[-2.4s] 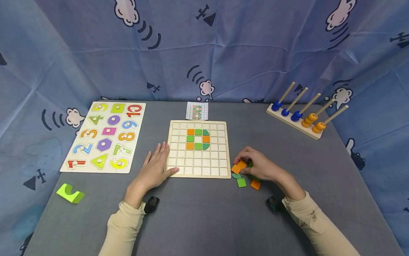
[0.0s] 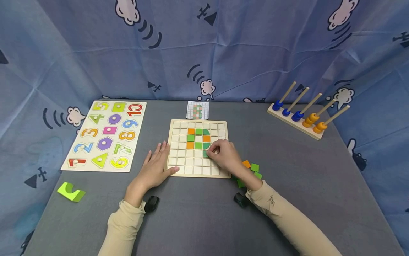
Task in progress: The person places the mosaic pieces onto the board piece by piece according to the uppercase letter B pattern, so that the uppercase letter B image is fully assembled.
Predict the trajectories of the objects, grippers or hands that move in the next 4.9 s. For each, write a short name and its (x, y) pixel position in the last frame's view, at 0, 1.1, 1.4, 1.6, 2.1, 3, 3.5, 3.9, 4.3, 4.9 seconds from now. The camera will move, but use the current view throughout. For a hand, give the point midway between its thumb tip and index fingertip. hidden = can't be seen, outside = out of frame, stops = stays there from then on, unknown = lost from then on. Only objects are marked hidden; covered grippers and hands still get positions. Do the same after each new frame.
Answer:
orange square tile: (246, 164) (245, 164) (241, 158) (233, 151) (203, 150) (198, 154) stops
green square tile: (255, 168) (255, 168) (255, 168) (255, 168) (255, 168) (255, 168) (255, 167) (256, 167) (231, 152) (192, 152)
right hand: (214, 153) (248, 164) (244, 159) (236, 152) (211, 150) (222, 154) (249, 160) (258, 167) (238, 152) (200, 150)

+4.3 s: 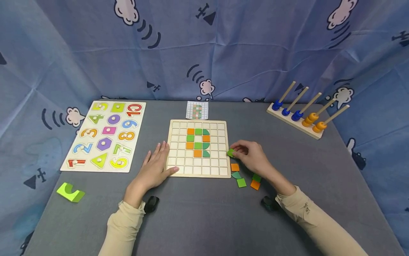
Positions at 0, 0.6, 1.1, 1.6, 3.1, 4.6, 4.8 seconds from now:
green square tile: (231, 152) (192, 152) stops
orange square tile: (256, 185) (256, 185) (256, 185) (256, 185) (243, 166) (189, 161) (189, 161)
right hand: (237, 151) (199, 150) (200, 152) (228, 155) (248, 168) (199, 161) (205, 163)

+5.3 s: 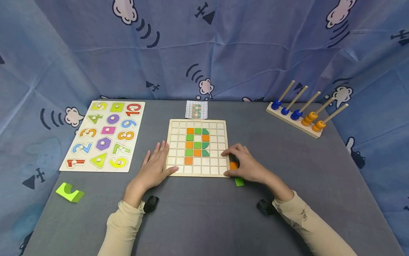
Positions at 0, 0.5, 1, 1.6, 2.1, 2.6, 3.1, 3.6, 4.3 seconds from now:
green square tile: (255, 173) (255, 173) (252, 174) (239, 154) (208, 159) stops
green square tile: (240, 182) (249, 183) (244, 178) (244, 178) (244, 178) (244, 178) (244, 178) (244, 178) (250, 179)
right hand: (229, 164) (247, 168) (255, 176) (243, 155) (217, 159) (213, 160) (234, 158) (241, 167) (248, 170)

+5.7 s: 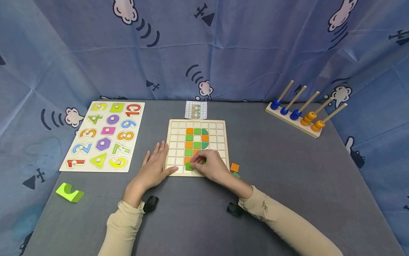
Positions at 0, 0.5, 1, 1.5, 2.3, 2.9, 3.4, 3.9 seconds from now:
orange square tile: (235, 168) (235, 168) (235, 168) (235, 168) (234, 162) (220, 158) (197, 168) (196, 170)
right hand: (197, 164) (195, 166) (204, 171) (234, 166) (237, 161) (223, 161) (203, 167) (205, 167)

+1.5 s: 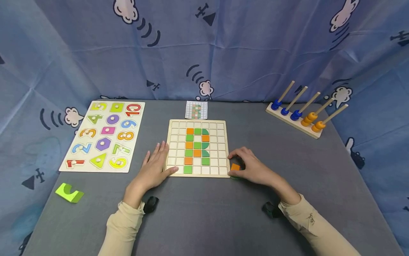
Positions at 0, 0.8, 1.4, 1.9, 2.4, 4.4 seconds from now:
orange square tile: (235, 167) (235, 162) (220, 159) (198, 168) stops
teal quarter-circle tile: (235, 177) (235, 177) (235, 177) (235, 177) (235, 177) (216, 169)
right hand: (235, 166) (238, 161) (223, 161) (203, 167) (205, 168) (219, 168)

